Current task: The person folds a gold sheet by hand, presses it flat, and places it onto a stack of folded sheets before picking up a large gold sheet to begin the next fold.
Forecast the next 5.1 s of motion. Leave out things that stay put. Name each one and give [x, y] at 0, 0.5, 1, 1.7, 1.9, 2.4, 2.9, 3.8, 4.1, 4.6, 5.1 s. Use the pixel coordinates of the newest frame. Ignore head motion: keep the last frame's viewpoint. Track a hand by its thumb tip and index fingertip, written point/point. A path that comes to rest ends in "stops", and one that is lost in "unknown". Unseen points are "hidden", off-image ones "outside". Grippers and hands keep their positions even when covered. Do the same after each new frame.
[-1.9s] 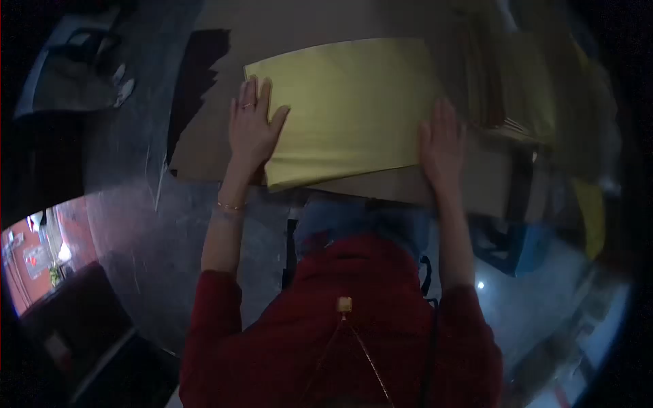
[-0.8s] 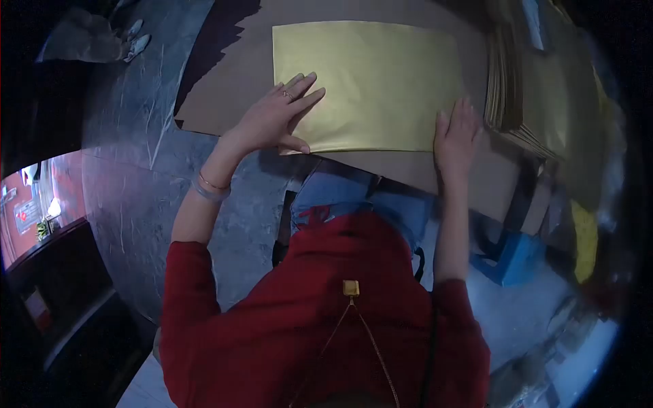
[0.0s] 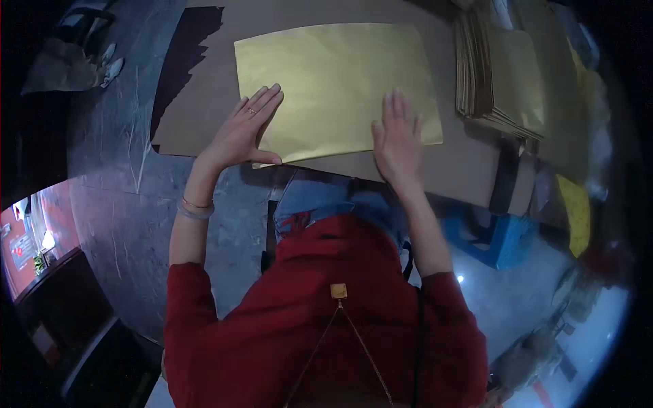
small folded gold sheet: [339, 92] [339, 92] [345, 111] [339, 141] [346, 111] [343, 107] [342, 106] [342, 102] [341, 101] [343, 103] [353, 97]
left hand: [278, 161]/[281, 93] [266, 186]/[287, 151] [341, 229]/[345, 205] [302, 166]/[311, 132] [263, 152]/[279, 136] [277, 139]/[271, 148] [279, 135]/[268, 149] [339, 111]/[328, 75] [345, 103]/[325, 65] [343, 104]/[334, 62] [347, 102]/[337, 65]
right hand: [376, 122]/[389, 95] [431, 129]/[445, 108] [377, 178]/[355, 159] [400, 182]/[386, 158] [412, 152]/[416, 144] [411, 120]/[423, 114] [414, 114]/[420, 113] [410, 111]/[411, 93] [409, 108]/[411, 89] [412, 113]/[414, 91] [417, 70]/[421, 75]

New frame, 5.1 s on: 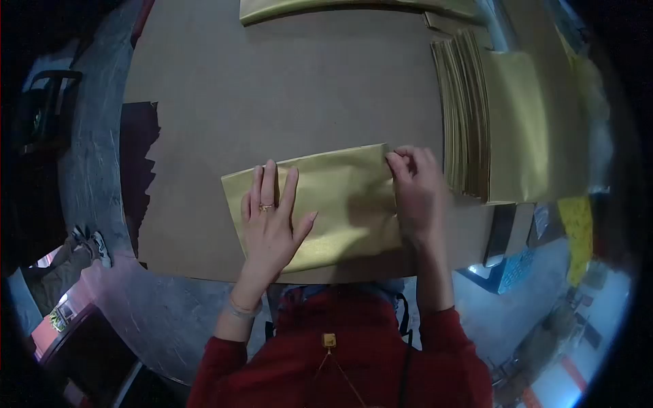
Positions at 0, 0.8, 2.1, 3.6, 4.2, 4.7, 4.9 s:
small folded gold sheet: [318, 207] [319, 212] [303, 209] [310, 210] stops
left hand: [313, 213]/[293, 171] [313, 212]/[291, 171] [311, 215]/[280, 171] [334, 206]/[311, 166] [283, 204]/[243, 174] [284, 205]/[246, 177] [323, 207]/[310, 172]
right hand: [393, 156]/[399, 155] [386, 146]/[395, 149] [360, 169]/[359, 137] [348, 181]/[348, 144] stops

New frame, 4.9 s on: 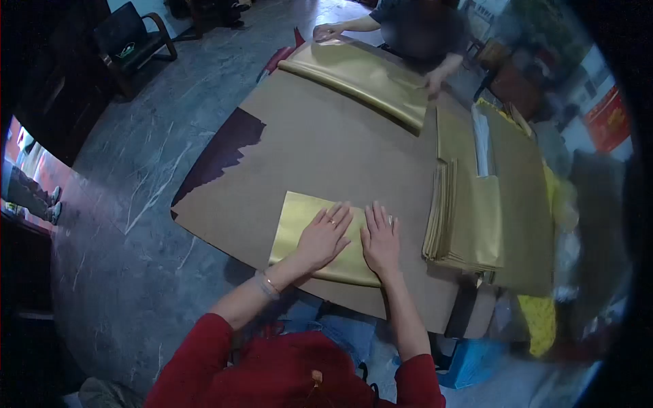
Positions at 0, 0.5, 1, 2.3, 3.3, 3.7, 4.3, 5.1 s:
left hand: [344, 237]/[345, 211] [350, 241]/[351, 214] [351, 240]/[353, 214] [365, 235]/[365, 211] [366, 236]/[365, 210] [364, 236]/[363, 209] [368, 251]/[365, 230] [308, 257]/[295, 226]
right hand: [364, 229]/[370, 208] [365, 228]/[374, 207] [380, 238]/[389, 218] [393, 282]/[385, 283] [383, 283]/[397, 279] [373, 240]/[384, 221] stops

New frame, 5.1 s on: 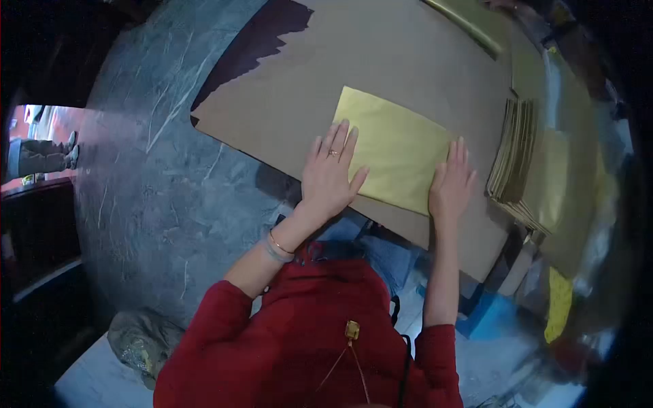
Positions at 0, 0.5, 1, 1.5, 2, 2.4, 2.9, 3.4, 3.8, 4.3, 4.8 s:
small folded gold sheet: [390, 151] [390, 151] [390, 151] [396, 152] [407, 150] [399, 158] [560, 207] [554, 189] [559, 213] stops
large gold sheet with pale backing: [580, 173] [580, 173] [580, 173] [580, 173] [580, 173] [580, 173] [580, 173] [580, 173] [580, 173] [580, 173] [573, 220]
left hand: [364, 170]/[353, 130] [366, 168]/[356, 129] [365, 170]/[355, 130] [366, 170]/[354, 129] [364, 161]/[346, 121] [356, 136]/[336, 123] [533, 123]/[513, 105] [552, 132]/[548, 109] [534, 121]/[510, 109] [543, 154]/[528, 146] [575, 238]/[578, 233]
right hand: [445, 163]/[455, 142] [384, 153]/[399, 128] [436, 180]/[451, 159] [431, 155]/[448, 135] [456, 161]/[480, 151] [440, 178]/[454, 177] [556, 255]/[555, 247] [543, 220]/[529, 225] [544, 259]/[554, 261] [542, 250]/[549, 241] [551, 250]/[551, 244]

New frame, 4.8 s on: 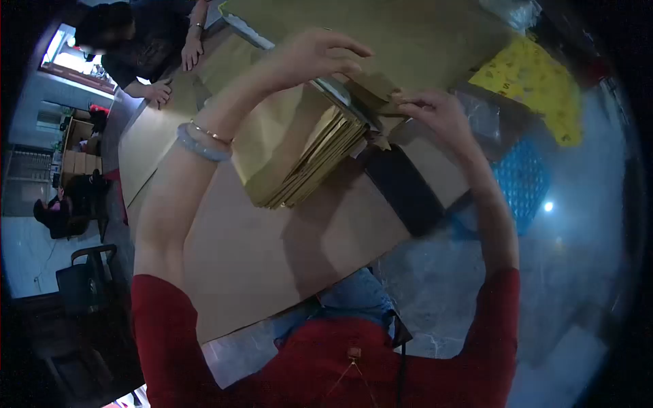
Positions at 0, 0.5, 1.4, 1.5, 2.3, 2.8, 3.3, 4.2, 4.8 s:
large gold sheet with pale backing: [393, 31] [381, 33] [375, 33] [373, 27] [374, 32] [369, 20] [367, 20] outside outside
left hand: [361, 69]/[368, 51] [372, 75]/[369, 74] [377, 76]/[368, 78] [379, 76]/[367, 78] [380, 76]/[363, 76] [366, 76]/[366, 76] [369, 74]/[364, 73] unknown
right hand: [403, 105]/[399, 99] [402, 112]/[401, 87] [410, 89]/[414, 75] [409, 117]/[409, 96] [398, 102]/[401, 101] [399, 69]/[404, 66] [397, 67]/[401, 62] [422, 79]/[431, 56] unknown

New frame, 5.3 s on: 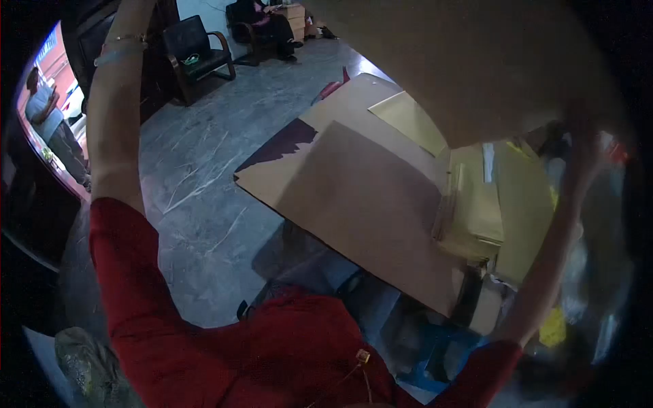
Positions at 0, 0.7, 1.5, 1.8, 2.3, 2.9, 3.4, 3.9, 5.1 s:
large gold sheet with pale backing: [469, 56] [353, 84] [347, 175] [344, 178] [345, 186] [340, 226] [324, 211] [328, 204] [344, 222]
left hand: outside outside [317, 81]/[314, 86] [322, 81]/[318, 84] [299, 104]/[293, 106] [229, 206]/[241, 222] [249, 215]/[247, 222] [248, 219]/[249, 224] [236, 213]/[232, 216]
right hand: [577, 122]/[581, 111] [516, 106]/[505, 102] [428, 160]/[428, 154] [423, 156]/[428, 154] [417, 215]/[421, 209] [425, 307]/[418, 309] [413, 302]/[409, 309] [412, 300]/[410, 305] [406, 302]/[410, 299]

